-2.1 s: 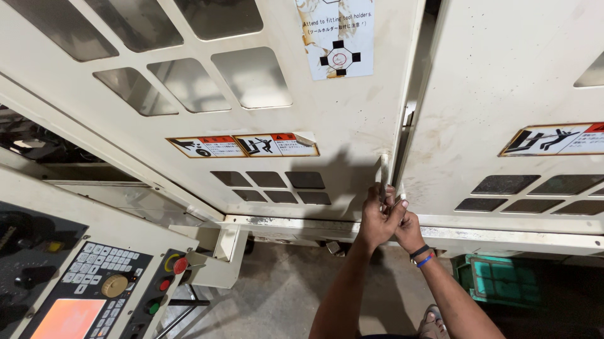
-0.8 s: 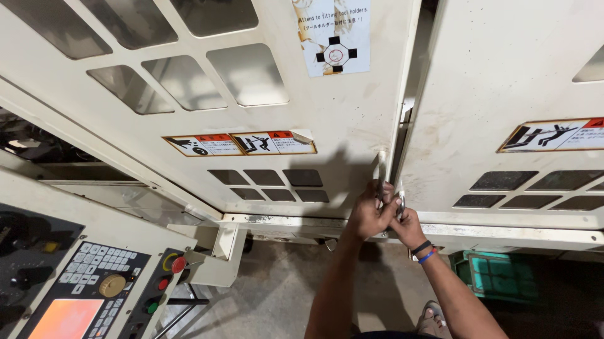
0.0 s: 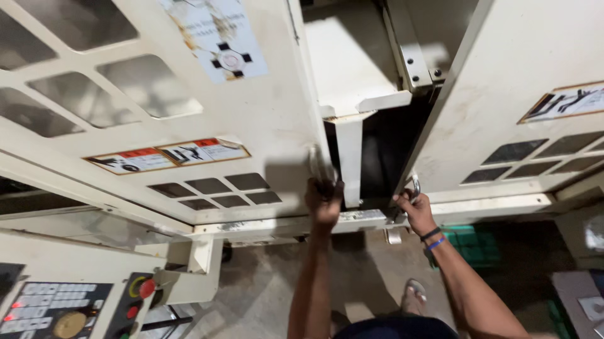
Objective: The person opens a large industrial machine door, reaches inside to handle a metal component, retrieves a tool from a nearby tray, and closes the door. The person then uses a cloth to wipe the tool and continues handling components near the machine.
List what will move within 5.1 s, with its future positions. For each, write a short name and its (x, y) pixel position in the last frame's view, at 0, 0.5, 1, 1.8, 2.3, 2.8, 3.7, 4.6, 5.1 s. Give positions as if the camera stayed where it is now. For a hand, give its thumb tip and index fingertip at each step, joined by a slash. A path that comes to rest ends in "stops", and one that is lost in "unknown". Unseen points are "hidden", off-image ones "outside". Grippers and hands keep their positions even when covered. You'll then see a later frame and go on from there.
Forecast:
cream sliding machine door with single warning label: (538, 85) (538, 79) (511, 82) (500, 87) (500, 91) (496, 87) (499, 84) stops
steel rod blank: (397, 213) (401, 212) (381, 216) (370, 213) stops
right hand: (397, 199)/(406, 208) (397, 194)/(408, 202) (377, 199)/(387, 207) (366, 203)/(382, 211) stops

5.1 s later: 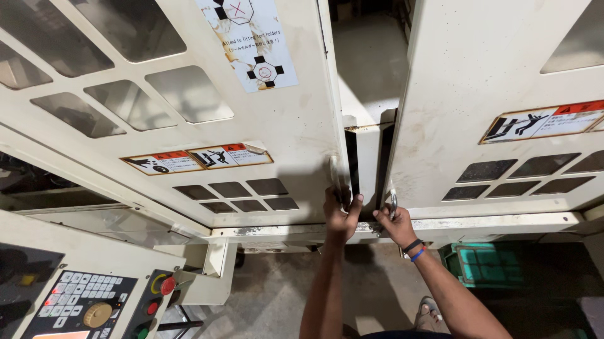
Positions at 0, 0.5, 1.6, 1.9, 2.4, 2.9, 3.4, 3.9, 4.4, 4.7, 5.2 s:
cream sliding machine door with tool-holder notice: (190, 135) (189, 133) (188, 132) (190, 132) (188, 131) (187, 132) (187, 132) (187, 131) (174, 133) (135, 141) (162, 146)
cream sliding machine door with single warning label: (510, 100) (511, 100) (513, 102) (511, 102) (512, 101) (512, 102) (514, 104) (514, 104) (518, 105) (529, 115) (597, 169)
steel rod blank: (379, 226) (379, 225) (377, 226) (378, 226) (378, 225) (377, 226) (377, 226) (377, 226) (380, 227) (397, 225) (473, 220)
left hand: (360, 196)/(347, 191) (361, 196)/(347, 191) (360, 196)/(347, 192) (360, 196)/(347, 189) (360, 195)/(347, 190) (359, 196)/(347, 191) (360, 196)/(347, 192) (359, 195)/(346, 192) (346, 196)/(333, 197) (312, 195)/(303, 198) (266, 191)/(255, 195)
right hand: (376, 212)/(388, 222) (376, 213)/(388, 222) (375, 213)/(388, 221) (375, 213)/(386, 223) (375, 213)/(386, 221) (375, 213)/(387, 222) (375, 213)/(387, 222) (375, 213)/(387, 222) (377, 212)/(391, 222) (398, 210)/(407, 219) (477, 208)/(491, 212)

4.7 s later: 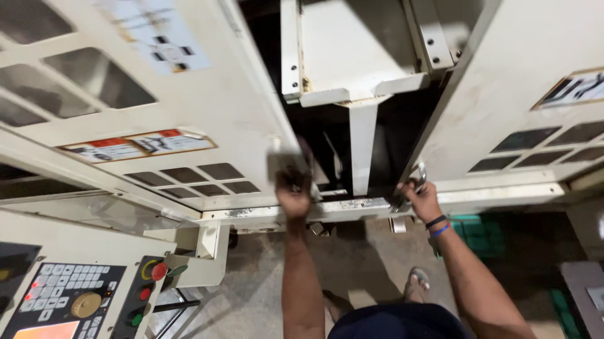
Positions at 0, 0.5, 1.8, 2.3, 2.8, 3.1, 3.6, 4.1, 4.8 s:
cream sliding machine door with tool-holder notice: (123, 121) (149, 125) (132, 178) (120, 172) (83, 146) (94, 138) (85, 120) (70, 132) (84, 131)
cream sliding machine door with single warning label: (547, 75) outside outside stops
machined steel rod: hidden (237, 120) (237, 120) (237, 120) (237, 120) (237, 120) (292, 100) (302, 103) (293, 99)
steel rod blank: (400, 201) (482, 194) hidden hidden hidden (351, 218) (290, 114) (294, 86) (286, 88)
left hand: (311, 173)/(302, 176) (264, 169)/(253, 174) (227, 199)/(212, 205) (224, 196)/(211, 202) (216, 181)/(209, 193) (229, 181)/(223, 193) (246, 191)/(238, 207) (244, 188)/(235, 201) (242, 183)/(233, 195)
right hand: (401, 186)/(410, 194) (483, 182)/(498, 185) unknown

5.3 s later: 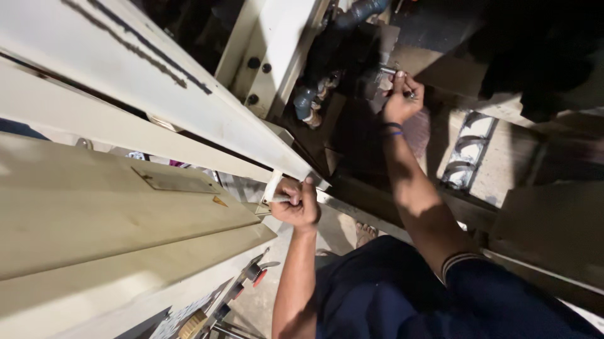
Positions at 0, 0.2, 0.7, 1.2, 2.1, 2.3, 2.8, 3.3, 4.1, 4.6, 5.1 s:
cream sliding machine door with tool-holder notice: (142, 89) (148, 95) (197, 77) (216, 75) (185, 51) (244, 61) (346, 189) stops
machined steel rod: (406, 95) (378, 104) (371, 102) (382, 101) (431, 204) (527, 314) outside outside outside outside outside
steel rod blank: (388, 71) (378, 66) (362, 52) (369, 64) (377, 61) (377, 61) hidden hidden hidden hidden hidden
left hand: (304, 180)/(295, 195) (305, 174)/(295, 198) (315, 162)/(309, 182) (314, 164)/(303, 180) (328, 161)/(316, 166) (359, 189)/(338, 172) outside outside outside outside outside
right hand: (402, 73)/(403, 79) (394, 69)/(390, 79) (380, 54)/(377, 62) (383, 63)/(387, 61) (392, 179)/(398, 172) (447, 225)/(437, 232) outside outside outside outside outside

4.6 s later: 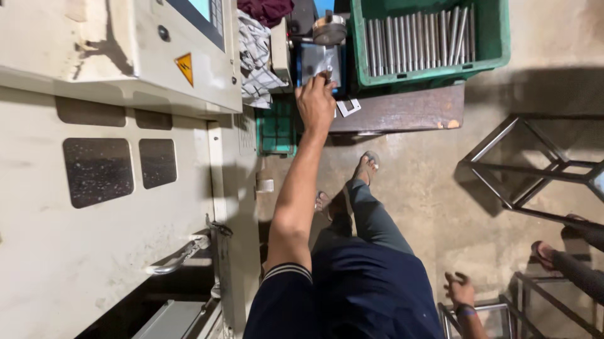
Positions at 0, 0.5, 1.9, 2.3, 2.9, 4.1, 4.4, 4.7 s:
machined steel rod: (327, 73) (326, 62) hidden hidden (301, 191) (350, 182) (342, 207) (321, 196)
metal gauge plate with rectangular slot: (348, 106) (348, 106) (348, 106) (348, 106) (341, 117) (347, 178) (353, 162) (362, 127)
left hand: (331, 80)/(326, 73) (330, 68)/(324, 61) (327, 66)/(327, 67) unknown
right hand: (440, 262)/(453, 261) (446, 244)/(447, 242) (447, 255)/(446, 254) (448, 236)/(449, 233) (351, 140)/(344, 120) (353, 182)/(343, 173) (356, 162)/(352, 159) (357, 135)/(358, 132)

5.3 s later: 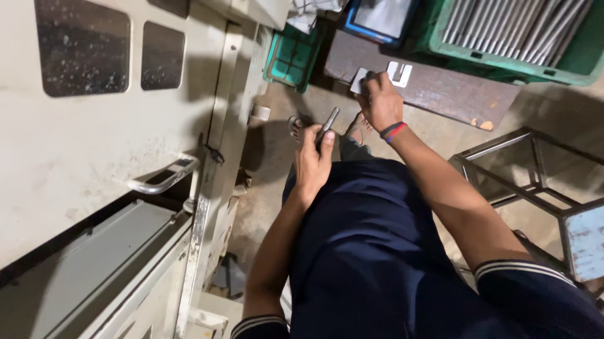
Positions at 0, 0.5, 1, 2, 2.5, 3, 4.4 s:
cream sliding machine door with single warning label: (75, 137) (75, 137) (75, 137) (75, 137) (75, 137) (75, 137) outside
machined steel rod: (327, 124) (350, 136) (350, 144) (409, 78) hidden hidden hidden
metal gauge plate with keyhole slot: (361, 81) (352, 133) (349, 133) (374, 50) stops
left hand: (330, 134)/(322, 127) (344, 142)/(341, 136) (347, 149)/(341, 148) (398, 98)/(403, 73) (384, 83)/(380, 70) (299, 99)/(285, 96) (202, 110)/(198, 103)
right hand: (358, 93)/(366, 83) (356, 134)/(344, 128) (352, 137)/(346, 129) (419, 79)/(432, 49) unknown

